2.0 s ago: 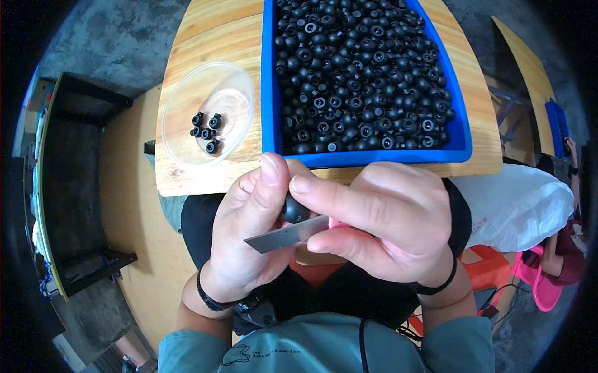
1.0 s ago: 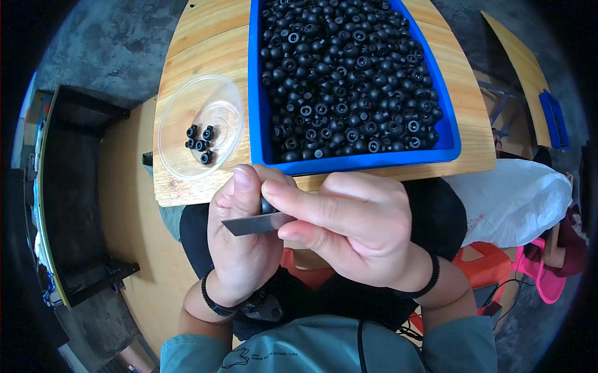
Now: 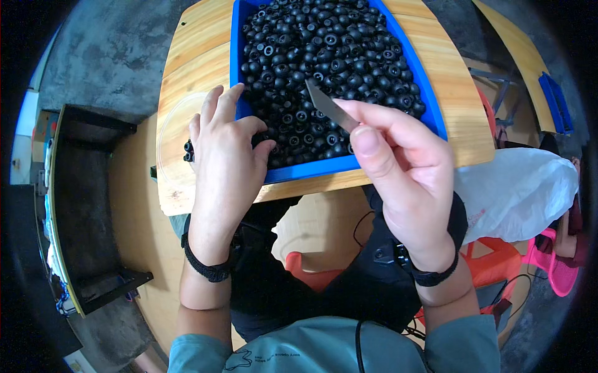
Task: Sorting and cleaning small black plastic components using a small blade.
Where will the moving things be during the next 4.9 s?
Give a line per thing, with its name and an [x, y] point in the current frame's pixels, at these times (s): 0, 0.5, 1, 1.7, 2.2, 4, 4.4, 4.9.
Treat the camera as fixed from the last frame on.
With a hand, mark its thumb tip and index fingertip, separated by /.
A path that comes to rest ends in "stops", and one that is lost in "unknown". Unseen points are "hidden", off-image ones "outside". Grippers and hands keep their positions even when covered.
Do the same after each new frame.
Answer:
small knife with pink handle: [340, 116] [286, 205] [263, 227] [258, 231] [274, 224] [371, 136] [363, 109] [366, 108]
small black plastic ball component: [210, 187] [189, 172] stops
small black plastic ball component: [261, 139] [270, 187] [268, 207] [268, 215] [270, 207] hidden hidden hidden
small black plastic ball component: hidden hidden hidden hidden hidden hidden [266, 134] [265, 121]
left hand: [260, 145]/[258, 127] [244, 201]/[258, 158] [236, 214]/[246, 185] [242, 226]/[242, 201] [211, 182]/[272, 187] [190, 141]/[197, 152] [265, 135]/[267, 119] [270, 129]/[262, 114]
right hand: [361, 136]/[343, 106] [295, 222]/[287, 154] [278, 239]/[260, 186] [277, 244]/[262, 197] [281, 242]/[270, 169] [324, 163]/[322, 162] [346, 137]/[337, 120] [353, 138]/[344, 121]

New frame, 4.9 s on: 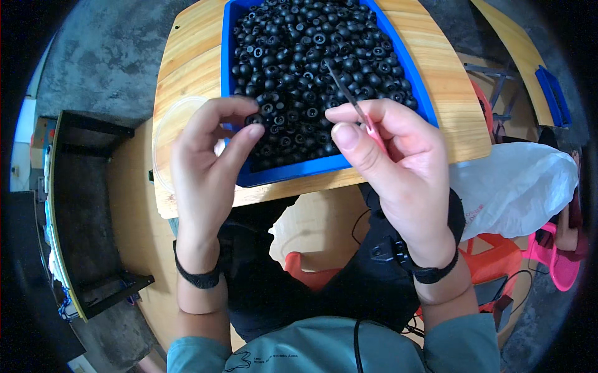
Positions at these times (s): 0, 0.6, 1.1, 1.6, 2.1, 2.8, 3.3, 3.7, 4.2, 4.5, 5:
small knife with pink handle: [354, 104] [314, 152] [267, 216] [255, 225] [254, 227] [268, 187] [334, 116] [338, 115] [328, 129] [321, 138] [311, 152]
small black plastic ball component: [254, 121] [236, 184] [239, 191] [250, 205] [249, 207] [238, 194] hidden hidden hidden hidden [205, 124]
left hand: [260, 129]/[251, 114] [219, 200]/[226, 150] [216, 201]/[227, 165] [215, 214]/[235, 176] [216, 213]/[233, 179] [223, 205]/[223, 174] [252, 154]/[251, 142] [259, 145]/[259, 141] [256, 146]/[263, 148] [255, 147]/[262, 147] [236, 174]/[255, 149]
right hand: [341, 136]/[332, 118] [299, 175]/[299, 136] [265, 239]/[265, 156] [269, 235]/[252, 183] [269, 236]/[255, 192] [263, 215]/[275, 126] [324, 147]/[324, 108] [331, 147]/[330, 109] unknown

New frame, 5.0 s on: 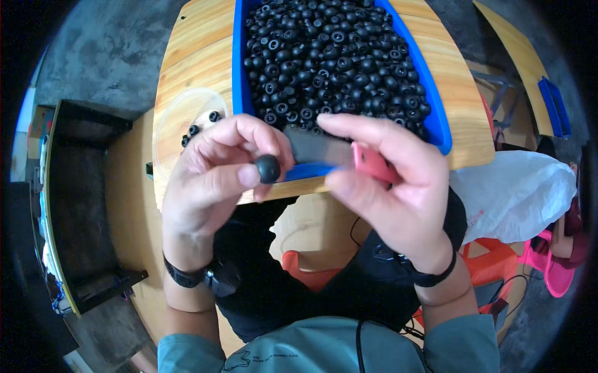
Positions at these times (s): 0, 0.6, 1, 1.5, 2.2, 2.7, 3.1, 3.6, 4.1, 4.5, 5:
small knife with pink handle: [335, 152] [264, 227] [265, 230] [262, 234] [289, 178] [262, 229] [258, 231] [255, 216] [372, 106] [386, 104] [306, 189]
small black plastic ball component: [267, 169] [243, 203] [242, 205] [241, 210] [256, 194] [240, 205] [240, 210] [246, 201] [232, 178] [222, 160] [211, 139]
small black plastic ball component: hidden hidden hidden hidden hidden hidden hidden hidden hidden [273, 89] [281, 176]
left hand: [255, 171]/[273, 145] [234, 215]/[245, 178] [234, 213]/[246, 181] [236, 222]/[245, 191] [232, 183]/[263, 160] [210, 172]/[269, 196] [215, 181]/[267, 196] [215, 174]/[265, 200] [252, 113]/[245, 101] [277, 96]/[278, 76] [297, 214]/[282, 157]
right hand: [325, 190]/[332, 121] [278, 236]/[265, 182] [280, 238]/[266, 190] [279, 242]/[263, 198] [299, 202]/[293, 131] [281, 238]/[261, 186] [275, 241]/[261, 197] [267, 230]/[252, 178] [388, 131]/[368, 94] [407, 131]/[384, 95] [316, 210]/[313, 147]

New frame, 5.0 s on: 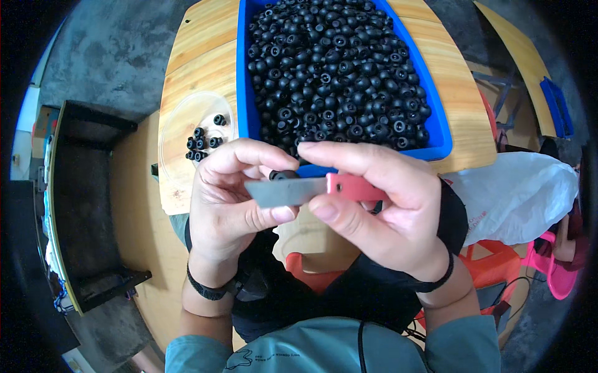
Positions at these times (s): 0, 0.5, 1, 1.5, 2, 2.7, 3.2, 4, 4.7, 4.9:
small knife with pink handle: [306, 189] [296, 183] [282, 202] [275, 211] [272, 213] [272, 228] [270, 221] [365, 122] [289, 209] [299, 140]
small black plastic ball component: [283, 177] [279, 184] [271, 174] [280, 193] [283, 201] [279, 213] [276, 209] [237, 166] [212, 137] [212, 137]
small black plastic ball component: hidden hidden hidden hidden hidden hidden hidden [286, 117] [304, 235] [303, 220]
left hand: [298, 214]/[284, 159] [255, 202]/[277, 149] [238, 175]/[259, 146] [239, 193]/[263, 163] [254, 204]/[273, 180] [219, 166]/[283, 198] [211, 174]/[266, 211] [284, 120]/[284, 111] [240, 170]/[283, 163] [232, 138]/[256, 126]
right hand: [316, 209]/[313, 149] [305, 204]/[301, 144] [294, 213]/[288, 156] [287, 220]/[281, 174] [289, 226]/[280, 181] [288, 236]/[272, 184] [287, 232]/[273, 180] [378, 142]/[371, 100] [302, 211]/[297, 154] [307, 157]/[309, 118]

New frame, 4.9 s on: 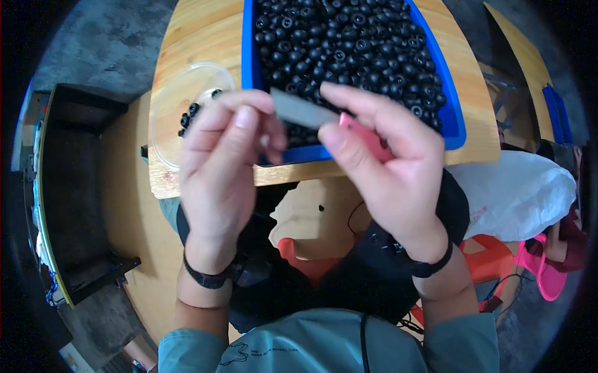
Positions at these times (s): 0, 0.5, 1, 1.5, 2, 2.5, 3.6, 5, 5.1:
small knife with pink handle: [320, 117] [444, 129] [543, 128] [423, 221] hidden hidden [349, 298] [235, 245] [235, 245]
small black plastic ball component: [321, 208] hidden hidden hidden hidden hidden [302, 242] [244, 223] [245, 223]
left hand: [241, 110]/[270, 98] [275, 216]/[283, 207] [335, 230]/[334, 231] [304, 239]/[315, 231] [274, 254]/[283, 247] [280, 241]/[288, 232] [276, 258]/[298, 199] [208, 226]/[221, 200] [209, 227]/[221, 201]
right hand: [330, 137]/[332, 93] [449, 91]/[421, 66] [545, 138]/[514, 104] [418, 215]/[411, 217] [358, 223]/[358, 226] [361, 221]/[363, 223] [292, 273]/[263, 228] [259, 257]/[231, 212] [259, 257]/[230, 212]

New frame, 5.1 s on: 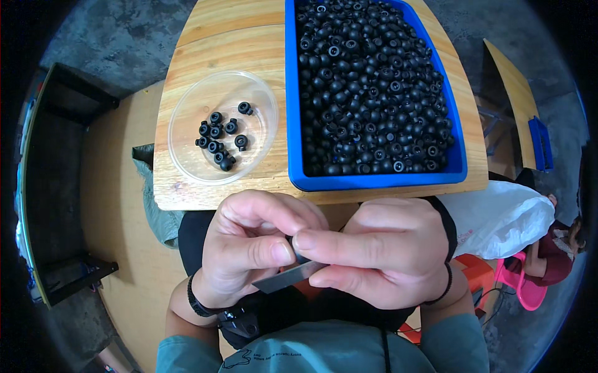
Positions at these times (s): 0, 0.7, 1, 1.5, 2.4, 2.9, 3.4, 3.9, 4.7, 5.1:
small knife with pink handle: [301, 272] [350, 221] [307, 271] [309, 267] [439, 128] [389, 215] [375, 221] [365, 220] [371, 230] [373, 231]
small black plastic ball component: [302, 250] [299, 240] [300, 243] [287, 241] hidden hidden hidden hidden hidden hidden
small black plastic ball component: hidden hidden hidden hidden [332, 129] [377, 190] [375, 196] [371, 200] [364, 206] [363, 208]
left hand: [281, 256]/[296, 230] [272, 245]/[303, 206] [267, 242]/[317, 221] [254, 235]/[290, 212] [330, 137]/[335, 126] [359, 187]/[375, 156] [352, 197]/[369, 162] [357, 199]/[368, 172] [331, 166]/[366, 191] [332, 172]/[368, 195]
right hand: [318, 281]/[305, 241] [341, 262]/[337, 180] [318, 281]/[306, 232] [321, 279]/[312, 217] [445, 146]/[442, 116] [384, 230]/[402, 164] [380, 233]/[389, 182] [380, 234]/[386, 186] [378, 242]/[383, 192] [377, 244]/[382, 195]

